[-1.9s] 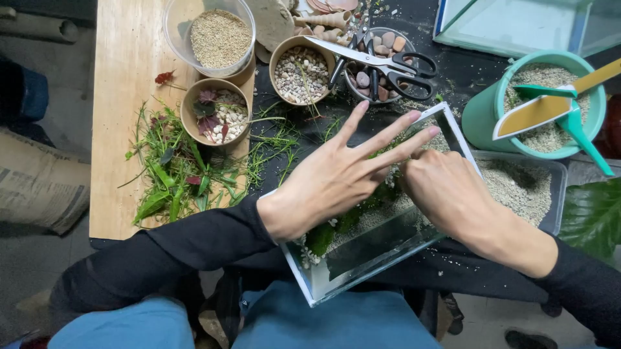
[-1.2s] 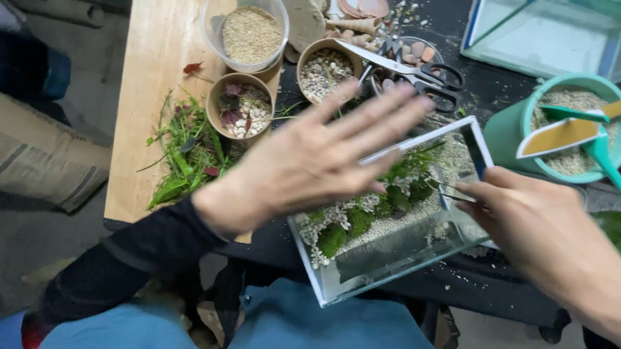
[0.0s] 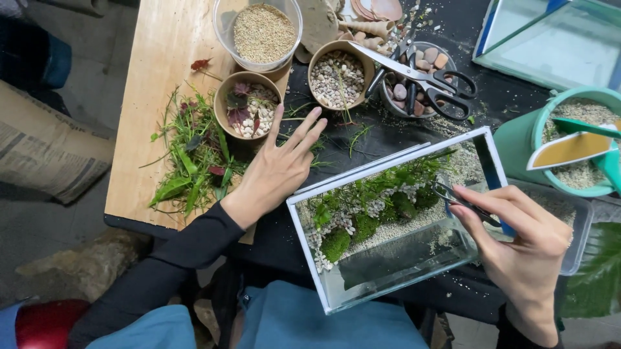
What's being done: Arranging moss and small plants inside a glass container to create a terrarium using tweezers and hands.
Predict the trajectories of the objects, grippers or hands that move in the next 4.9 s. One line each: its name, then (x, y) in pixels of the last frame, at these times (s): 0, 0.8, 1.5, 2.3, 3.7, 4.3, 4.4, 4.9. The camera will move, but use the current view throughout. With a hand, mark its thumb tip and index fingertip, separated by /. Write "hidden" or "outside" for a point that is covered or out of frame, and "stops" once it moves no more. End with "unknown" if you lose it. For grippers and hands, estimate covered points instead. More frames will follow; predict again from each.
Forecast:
metal tweezers: (468, 205) (438, 180) (461, 152) (446, 143) (433, 173) (464, 234) (451, 227) (426, 210)
thin green plant sprig: (315, 152) (375, 135) (377, 130) (374, 120) (404, 144) (413, 204) (404, 201) (402, 198)
left hand: (293, 159)/(295, 167) (354, 124)/(346, 135) (351, 129)/(354, 129) (344, 118)/(351, 113) (376, 138)/(379, 138) (388, 184)/(386, 167) (377, 186)/(392, 173) (361, 185)/(383, 174)
right hand: (450, 204)/(459, 184) (423, 185)/(426, 165) (423, 150)/(420, 143) (446, 162)/(426, 103) (421, 183)/(416, 157) (455, 244)/(455, 225) (439, 230)/(440, 217) (417, 211)/(421, 206)

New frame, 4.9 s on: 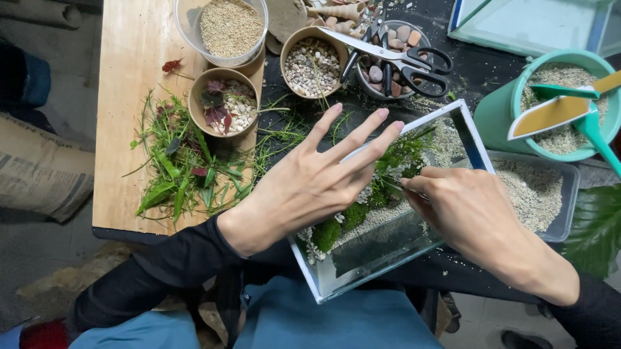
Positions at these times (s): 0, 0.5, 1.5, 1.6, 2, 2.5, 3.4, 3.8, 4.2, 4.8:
metal tweezers: (411, 189) (407, 189) (453, 215) (450, 214) (444, 208) (429, 201) hidden hidden hidden hidden
thin green plant sprig: (385, 179) (384, 179) (396, 190) (396, 190) (397, 189) (389, 185) (382, 179) (380, 181) (379, 181) hidden
left hand: (343, 170)/(363, 156) (356, 168)/(380, 150) (382, 167)/(375, 163) (379, 167)/(376, 159) (377, 167)/(368, 166) (356, 160)/(368, 150) (353, 162)/(357, 160) (361, 163)/(366, 155) (363, 162)/(364, 156) (370, 162)/(372, 153)
right hand: (402, 190)/(407, 186) (400, 192)/(404, 184) (436, 225)/(425, 194) (434, 222)/(423, 192) (425, 214)/(420, 190) (414, 203)/(415, 194) (403, 180)/(418, 198) (391, 178)/(410, 193) (393, 180)/(408, 193) (393, 185)/(404, 195)

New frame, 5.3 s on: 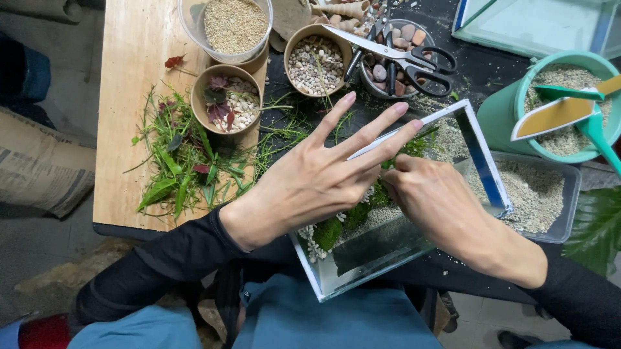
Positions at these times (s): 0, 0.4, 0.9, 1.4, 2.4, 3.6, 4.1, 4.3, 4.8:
metal tweezers: hidden hidden hidden hidden (416, 187) (440, 173) (442, 175) (443, 178) (390, 170)
long feathery green sprig: hidden hidden hidden hidden hidden hidden (281, 130) (283, 129) (355, 122)
left hand: (365, 165)/(370, 156) (372, 170)/(379, 153) (384, 175)/(411, 149) (373, 177)/(378, 167) (355, 171)/(370, 180) (246, 124)/(253, 140) (249, 124)/(252, 133) (244, 119)/(247, 128) (296, 104)/(305, 122)
right hand: (388, 178)/(399, 187) (389, 181)/(399, 188) (394, 181)/(404, 190) (399, 187)/(405, 182) (416, 200)/(431, 194) (434, 174)/(440, 160) (434, 177)/(438, 163) (433, 183)/(435, 167) (379, 184)/(378, 160)

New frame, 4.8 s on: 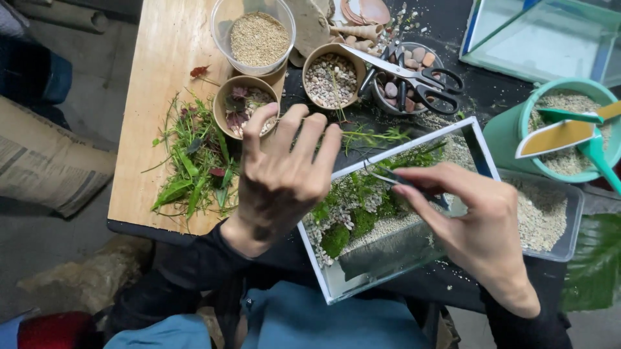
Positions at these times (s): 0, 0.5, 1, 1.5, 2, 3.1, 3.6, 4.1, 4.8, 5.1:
metal tweezers: (406, 182) (425, 164) (425, 161) (455, 187) hidden hidden hidden hidden hidden hidden
long feathery green sprig: (376, 136) (400, 138) (402, 143) (409, 165) (368, 199) (357, 195) (352, 205) stops
left hand: (323, 118)/(329, 134) (352, 128)/(351, 141) (359, 134)/(356, 141) (354, 147)/(333, 133) (349, 184)/(324, 163) (353, 207)/(330, 177) (358, 254)/(333, 210) (358, 241)/(324, 213) (360, 243)/(327, 218) (360, 240)/(326, 218)
right hand: (395, 195)/(395, 172) (416, 169)/(416, 155) (417, 168)/(418, 149) (436, 194)/(436, 173) (396, 227)/(391, 219) (381, 213)/(388, 219) (386, 213)/(384, 220) (385, 215)/(384, 220) (386, 214)/(383, 218) (392, 220)/(382, 217)

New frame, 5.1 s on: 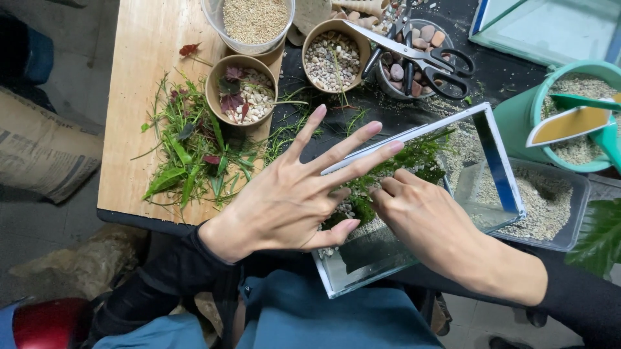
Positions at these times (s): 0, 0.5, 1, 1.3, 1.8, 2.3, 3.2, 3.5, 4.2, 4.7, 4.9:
metal tweezers: hidden (388, 214) (462, 208) (462, 217) (456, 212) (422, 167) (404, 159) (404, 160) (390, 218) (408, 210) (415, 207)
short leafy green sprig: hidden hidden (301, 132) (305, 130) (309, 133) (348, 118) (370, 143) (371, 146) (362, 213) (348, 213) (353, 213)
left hand: (367, 229)/(329, 205) (368, 230)/(331, 199) (286, 130)/(266, 128) (269, 136)/(277, 146) (275, 140)/(284, 145) (322, 119)/(320, 118) (336, 131)/(338, 147) (337, 133)/(339, 145) (332, 182)/(322, 157) (336, 237)/(305, 207) (334, 242)/(307, 207)
right hand: (395, 207)/(386, 203) (389, 221)/(392, 217) (457, 225)/(446, 198) (455, 231)/(447, 205) (450, 227)/(440, 203) (412, 176)/(407, 153) (406, 169)/(397, 147) (405, 169)/(394, 149) (402, 228)/(388, 212) (384, 222)/(372, 210) (381, 222)/(375, 212)

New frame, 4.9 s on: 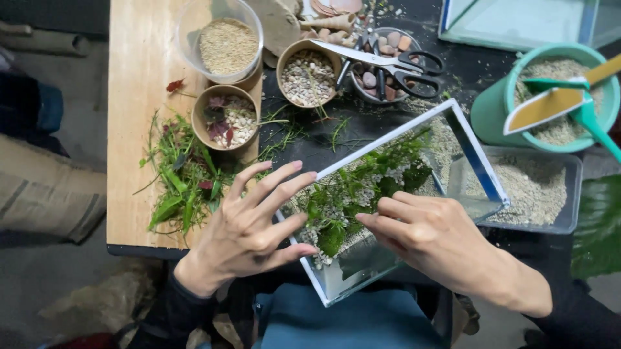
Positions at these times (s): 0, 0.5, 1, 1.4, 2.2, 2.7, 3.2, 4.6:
metal tweezers: (402, 209) (419, 200) (424, 199) (419, 197) (406, 191) hidden hidden hidden
short leafy green sprig: (344, 221) (394, 192) (396, 189) (391, 185) (387, 184) (380, 181) (376, 181) hidden
left hand: (323, 253)/(296, 222) (334, 262)/(320, 194) (367, 215)/(342, 182) (360, 201)/(357, 174) (368, 215)/(348, 194) (359, 216)/(323, 210) (356, 213)/(326, 207) (354, 172)/(349, 177)
right hand: (372, 227)/(364, 218) (429, 214)/(419, 194) (427, 213)/(425, 198) (424, 209)/(424, 195) (411, 197)/(414, 192) (403, 193)/(403, 190) (396, 195)/(403, 199) (413, 194)/(416, 199)

